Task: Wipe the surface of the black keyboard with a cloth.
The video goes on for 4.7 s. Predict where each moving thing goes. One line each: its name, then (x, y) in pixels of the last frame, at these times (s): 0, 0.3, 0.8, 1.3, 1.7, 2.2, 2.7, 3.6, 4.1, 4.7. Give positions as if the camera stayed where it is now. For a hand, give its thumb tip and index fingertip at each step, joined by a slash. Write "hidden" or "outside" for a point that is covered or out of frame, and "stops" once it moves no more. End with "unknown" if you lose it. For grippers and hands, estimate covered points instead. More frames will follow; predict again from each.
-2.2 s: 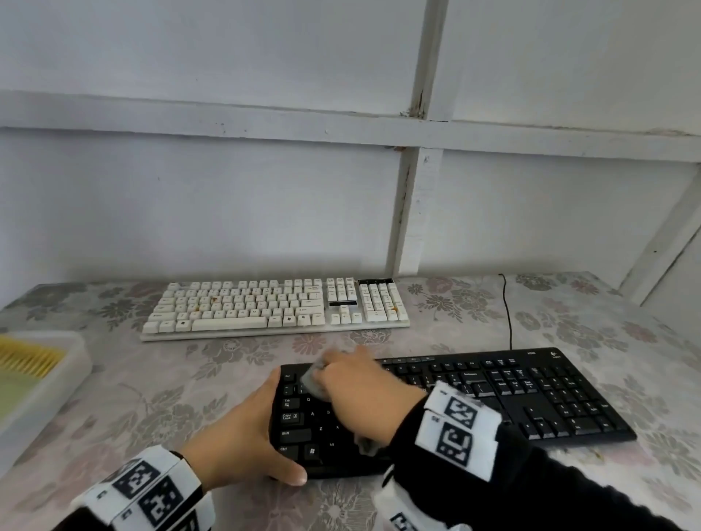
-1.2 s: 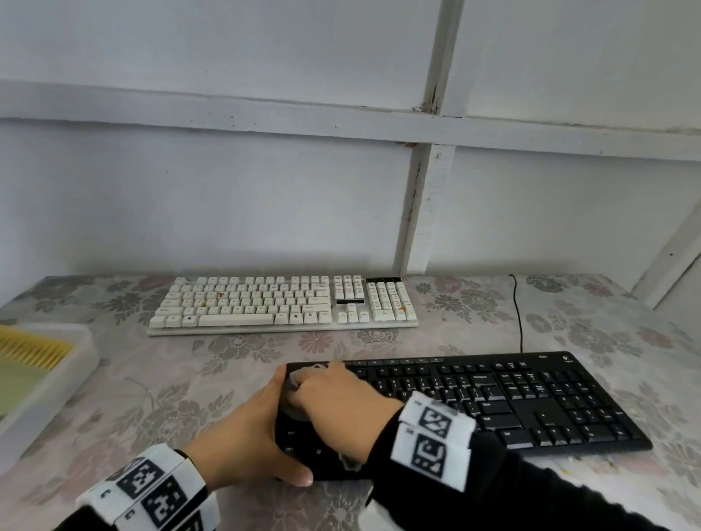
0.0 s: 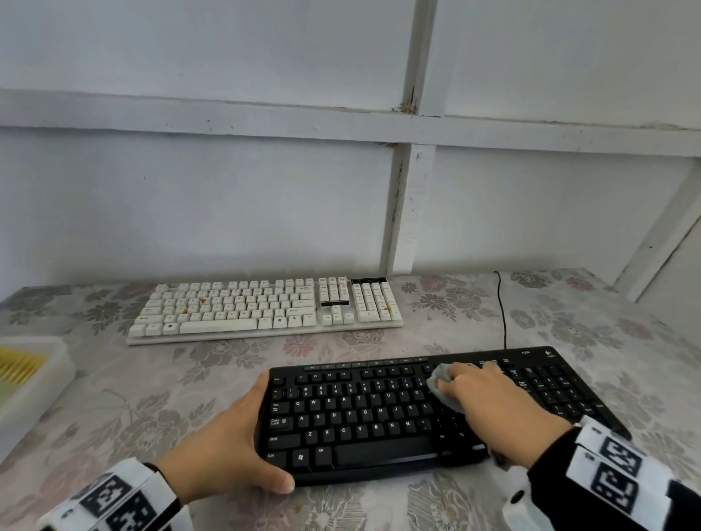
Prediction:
grey cloth: (444, 386) (441, 374) (459, 380) (431, 385) (533, 370) (501, 376) (496, 376) (337, 386) (301, 398) (276, 395)
left hand: (297, 487)/(297, 371) (296, 488)/(300, 376) (296, 489)/(297, 374) (297, 495)/(304, 372) (298, 492)/(299, 370) (297, 492)/(302, 370) (297, 486)/(293, 372) (295, 489)/(304, 378) (293, 482)/(298, 379) (296, 478)/(280, 358)
right hand: (456, 385)/(436, 392) (458, 375)/(450, 389) (470, 383)/(461, 394) (450, 388)/(425, 384) (546, 373)/(534, 378) (495, 383)/(488, 378) (512, 377)/(480, 369) (352, 389)/(340, 394) (317, 406)/(300, 401) (286, 431)/(279, 416)

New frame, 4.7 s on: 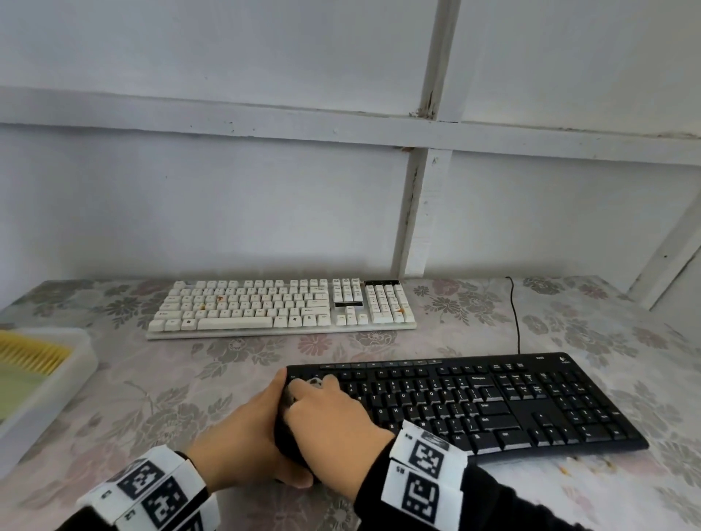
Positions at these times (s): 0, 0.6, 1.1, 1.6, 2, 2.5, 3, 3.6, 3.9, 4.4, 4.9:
grey cloth: (294, 392) (292, 403) (389, 402) (316, 404) (423, 399) (457, 395) (437, 399) (546, 382) (588, 390) (591, 390) (586, 383)
left hand: (313, 473)/(297, 356) (310, 476)/(309, 362) (314, 482)/(320, 377) (311, 481)/(319, 373) (315, 487)/(320, 376) (317, 487)/(319, 368) (314, 479)/(313, 376) stops
right hand: (304, 427)/(296, 413) (317, 413)/(305, 411) (405, 401)/(398, 419) (340, 412)/(323, 407) (445, 400)/(429, 414) (485, 401)/(453, 397) (474, 408)/(434, 401) (555, 380)/(553, 393) (583, 385)/(586, 401) (594, 389)/(586, 392) (602, 385)/(603, 394)

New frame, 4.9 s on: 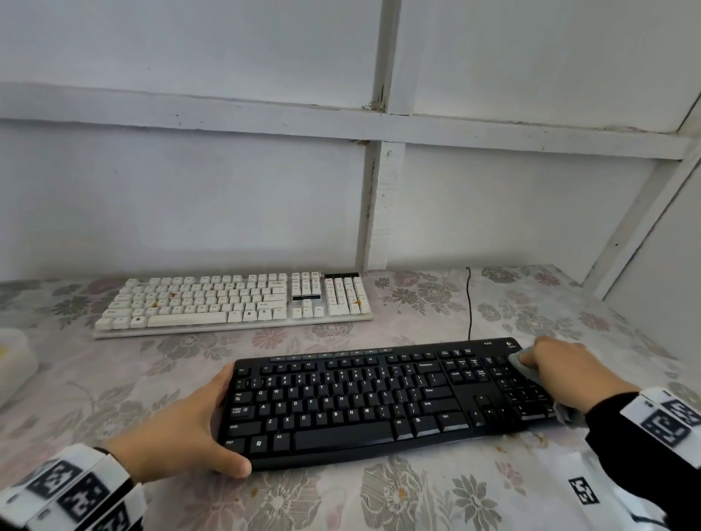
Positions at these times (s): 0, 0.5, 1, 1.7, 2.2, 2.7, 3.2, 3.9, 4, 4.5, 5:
grey cloth: (524, 365) (232, 412) (309, 405) (239, 414) (384, 397) (229, 414) (379, 397) (484, 384) (451, 376) (469, 391) (510, 387)
left hand: (252, 470)/(251, 370) (251, 464)/(258, 366) (252, 480)/(263, 365) (248, 467)/(262, 361) (252, 478)/(265, 369) (252, 465)/(261, 359) (252, 477)/(263, 369) (252, 481)/(260, 370) (252, 482)/(262, 370) (252, 484)/(260, 367) (252, 484)/(256, 361)
right hand: (539, 366)/(537, 374) (249, 414)/(249, 412) (313, 401)/(316, 414) (262, 409)/(259, 420) (384, 382)/(402, 397) (251, 416)/(244, 412) (406, 401)/(401, 403) (490, 382)/(497, 387) (458, 381)/(467, 387) (468, 391)/(475, 399) (510, 387)/(513, 394)

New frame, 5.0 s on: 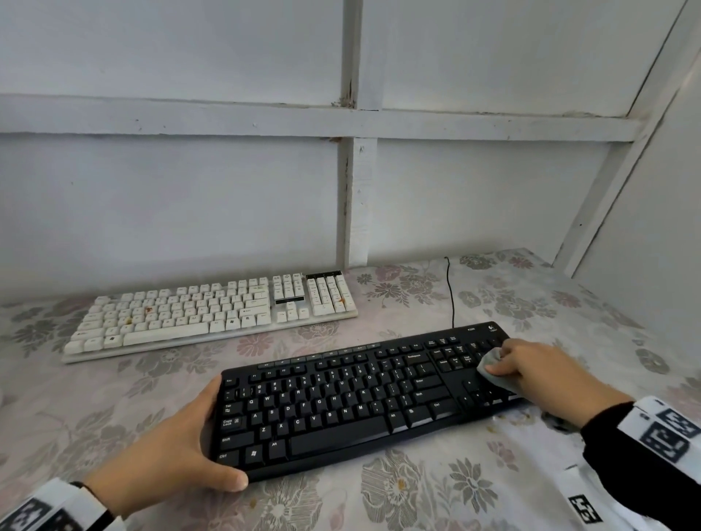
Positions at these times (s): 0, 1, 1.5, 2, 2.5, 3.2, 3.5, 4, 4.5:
grey cloth: (495, 369) (520, 359) (238, 428) (234, 432) (276, 427) (235, 439) (327, 417) (300, 423) (437, 392)
left hand: (251, 496)/(243, 370) (250, 491)/(240, 367) (245, 489)/(253, 377) (248, 480)/(249, 377) (248, 489)/(250, 378) (246, 479)/(249, 379) (247, 490)/(249, 374) stops
right hand: (495, 369)/(499, 376) (521, 354)/(541, 348) (255, 427)/(245, 429) (251, 445)/(241, 418) (293, 428)/(289, 420) (262, 436)/(251, 434) (341, 426)/(333, 426) (327, 418)/(308, 437) (460, 407)/(459, 403)

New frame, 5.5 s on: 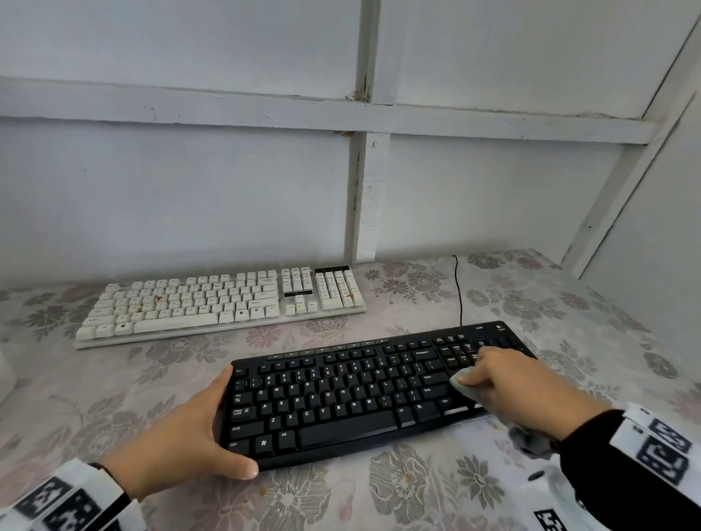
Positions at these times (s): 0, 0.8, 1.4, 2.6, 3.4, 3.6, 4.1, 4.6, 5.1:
grey cloth: (467, 384) (533, 368) (535, 371) (360, 415) (321, 427) (381, 402) (500, 384) (482, 388) (519, 370)
left hand: (260, 483)/(257, 362) (260, 483)/(263, 369) (261, 482)/(259, 367) (238, 485)/(243, 366) (241, 489)/(240, 367) (239, 486)/(243, 368) (238, 483)/(242, 369) (236, 490)/(238, 369) (236, 491)/(241, 367)
right hand: (456, 373)/(480, 386) (520, 357)/(535, 375) (533, 363)/(550, 380) (394, 500)/(377, 458) (353, 424)/(334, 425) (392, 414)/(387, 405) (510, 390)/(521, 400) (493, 398)/(493, 406) (512, 366)/(525, 385)

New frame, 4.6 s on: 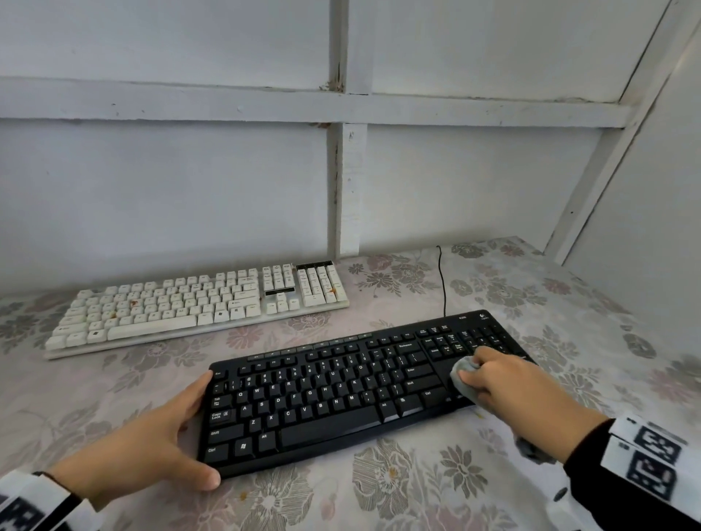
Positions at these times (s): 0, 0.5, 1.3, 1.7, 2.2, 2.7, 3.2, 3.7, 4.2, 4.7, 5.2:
grey cloth: (466, 378) (500, 358) (521, 347) (249, 467) (406, 409) (508, 329) (532, 364) (567, 402) (346, 378) (201, 413) (201, 476)
left hand: (215, 496)/(218, 371) (214, 497)/(220, 369) (220, 488)/(220, 370) (218, 490)/(219, 368) (217, 497)/(221, 369) (245, 475)/(222, 366) (250, 495)/(246, 369) (254, 499)/(232, 367) (223, 526)/(211, 376) (214, 468)/(154, 363) (202, 502)/(176, 369)
right hand: (476, 387)/(476, 395) (493, 354)/(506, 373) (510, 335)/(517, 351) (271, 459)/(253, 460) (399, 428)/(391, 423) (505, 318)/(492, 304) (519, 350)/(513, 343) (544, 383)/(532, 365) (313, 349)/(285, 334) (186, 416)/(208, 406) (198, 470)/(187, 475)

